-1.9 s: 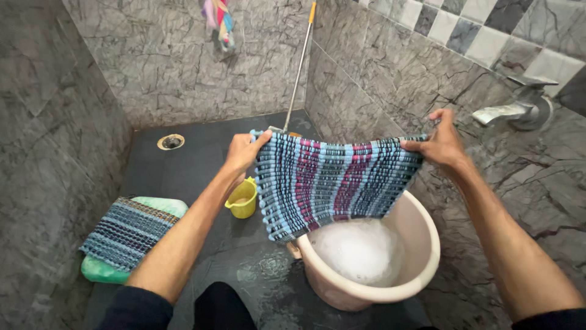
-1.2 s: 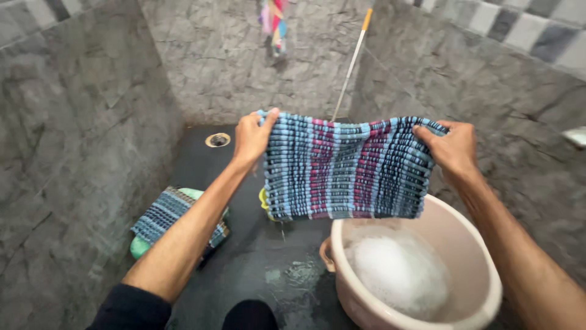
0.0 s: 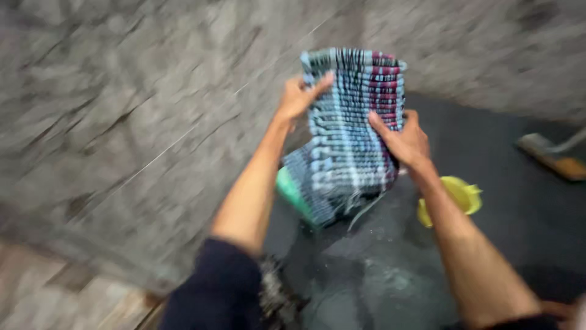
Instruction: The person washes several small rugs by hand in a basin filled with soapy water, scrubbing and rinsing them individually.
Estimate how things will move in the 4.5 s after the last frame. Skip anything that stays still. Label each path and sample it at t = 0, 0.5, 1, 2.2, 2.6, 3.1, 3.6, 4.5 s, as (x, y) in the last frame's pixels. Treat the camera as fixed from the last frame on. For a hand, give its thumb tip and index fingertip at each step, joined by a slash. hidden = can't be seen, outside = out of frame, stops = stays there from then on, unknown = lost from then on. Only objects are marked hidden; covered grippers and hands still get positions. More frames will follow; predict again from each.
blue woven rug with magenta stripes: (355, 126) (324, 176) stops
dark mottled shaggy rug: (277, 293) (263, 297) (263, 307) (393, 241) (534, 237) outside outside outside
left hand: (330, 89)/(327, 88) (259, 259)/(247, 246) (258, 264)/(235, 268) (367, 193)/(367, 189) (491, 171)/(499, 189) outside outside outside
right hand: (369, 127)/(400, 121) (352, 222)/(366, 203) (361, 218)/(372, 202) (372, 223)/(380, 201) outside outside outside outside

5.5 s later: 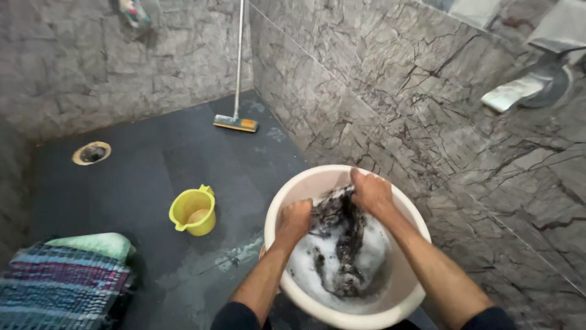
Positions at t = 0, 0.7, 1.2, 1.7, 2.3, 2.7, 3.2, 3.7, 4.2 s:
dark mottled shaggy rug: (342, 234) (346, 281) (348, 201) (334, 244) (350, 198) (341, 245) (341, 235) (335, 235) (342, 229)
left hand: (305, 213)/(308, 207) (345, 249)/(343, 227) (345, 180)/(349, 168) (325, 240)/(324, 234) (342, 175)/(336, 163) (327, 240)/(324, 237) (334, 195)/(327, 195) (320, 237)/(319, 232) (320, 232)/(317, 226)
right hand: (360, 191)/(357, 176) (349, 244)/(340, 239) (366, 174)/(359, 161) (341, 248)/(339, 247) (371, 176)/(371, 168) (343, 252)/(344, 246) (352, 208)/(347, 202) (341, 243)/(341, 242) (343, 210)/(331, 205)

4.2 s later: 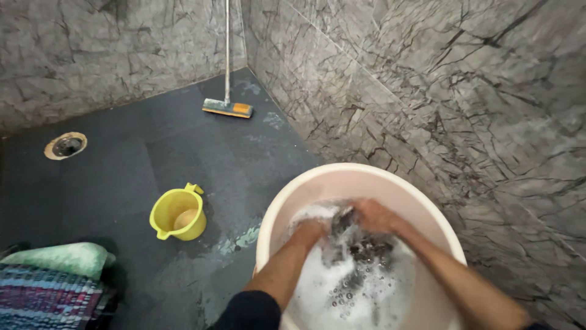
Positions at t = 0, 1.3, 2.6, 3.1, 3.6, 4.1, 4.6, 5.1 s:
dark mottled shaggy rug: (353, 238) (358, 218) (355, 222) (340, 255) (358, 224) (338, 256) (356, 218) (339, 236)
left hand: (327, 239)/(323, 231) (350, 184)/(335, 180) (342, 191)/(332, 182) (334, 261)/(326, 255) (343, 197)/(342, 180) (322, 256)/(321, 249) (336, 188)/(331, 178) (319, 243)/(319, 240)
right hand: (355, 218)/(341, 212) (395, 182)/(394, 183) (378, 188)/(381, 184) (350, 260)/(350, 255) (380, 190)/(387, 182) (347, 257)/(349, 253) (377, 183)/(371, 174) (355, 235)/(349, 225)

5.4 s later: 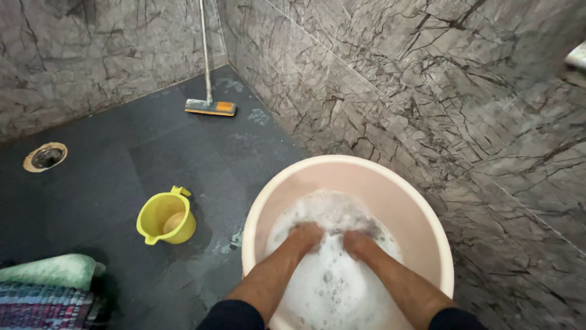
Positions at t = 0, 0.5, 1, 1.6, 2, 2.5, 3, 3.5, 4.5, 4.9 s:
dark mottled shaggy rug: (335, 238) (330, 253) (326, 257) (333, 227) (330, 230) (321, 256) (331, 230) (335, 235) (332, 263) (330, 215)
left hand: (314, 238)/(314, 237) (310, 249)/(317, 235) (314, 237)/(316, 225) (324, 245)/(318, 207) (310, 230)/(310, 227) (309, 241)/(309, 240) (310, 229)/(308, 225) (324, 220)/(321, 216) (310, 241)/(311, 233) (319, 207)/(317, 201)
right hand: (343, 238)/(339, 234) (351, 258)/(353, 254) (340, 260)/(341, 246) (338, 242)/(343, 216) (345, 225)/(346, 225) (332, 255)/(335, 251) (329, 220)/(329, 210) (341, 220)/(343, 215) (341, 255)/(340, 254) (336, 215)/(336, 206)

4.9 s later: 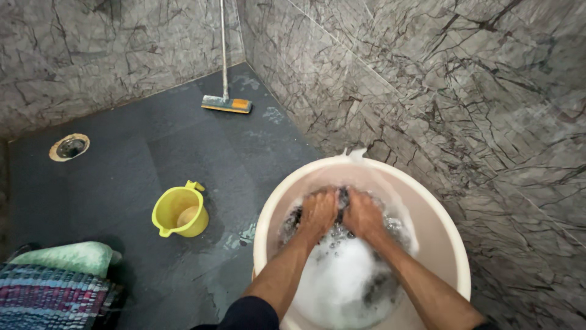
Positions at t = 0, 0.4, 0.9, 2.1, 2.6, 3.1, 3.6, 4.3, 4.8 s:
dark mottled shaggy rug: (342, 215) (348, 251) (341, 254) (384, 229) (389, 191) (362, 212) (397, 202) (351, 240) (348, 249)
left hand: (330, 208)/(328, 201) (322, 230)/(320, 230) (331, 246)/(327, 226) (400, 201)/(386, 171) (323, 241)/(331, 216) (328, 181)/(322, 187) (405, 109)/(431, 109) (312, 219)/(307, 215) (318, 241)/(316, 240)
right hand: (347, 216)/(348, 207) (347, 246)/(350, 241) (351, 252)/(349, 245) (392, 206)/(396, 191) (441, 156)/(437, 136) (399, 185)/(406, 175) (422, 227)/(410, 198) (408, 252)/(393, 226) (381, 259)/(381, 250)

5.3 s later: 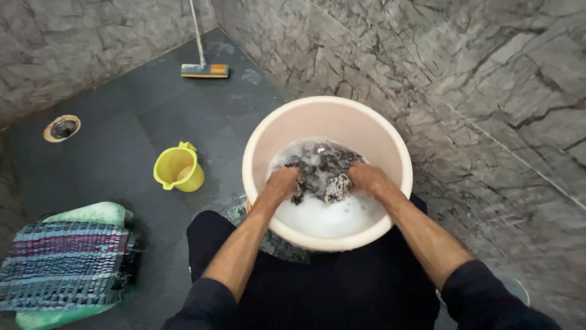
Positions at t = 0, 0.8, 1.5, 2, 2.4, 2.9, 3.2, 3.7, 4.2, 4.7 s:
dark mottled shaggy rug: (322, 176) (325, 179) (326, 175) (323, 163) (324, 182) (319, 134) (322, 176) (326, 177) (327, 121) (322, 171)
left hand: (297, 194)/(296, 181) (301, 190)/(295, 183) (300, 156)/(291, 152) (309, 166)/(309, 162) (312, 160)/(311, 162) (285, 106)/(276, 94) (302, 156)/(311, 143) (311, 165)/(312, 158) (288, 96)/(289, 89) (312, 171)/(310, 163)
right hand: (353, 192)/(347, 179) (351, 197)/(351, 184) (343, 166)/(340, 154) (330, 169)/(328, 170) (335, 158)/(332, 156) (345, 110)/(346, 102) (325, 157)/(320, 141) (327, 165)/(328, 164) (365, 79)/(362, 75) (323, 173)/(320, 169)

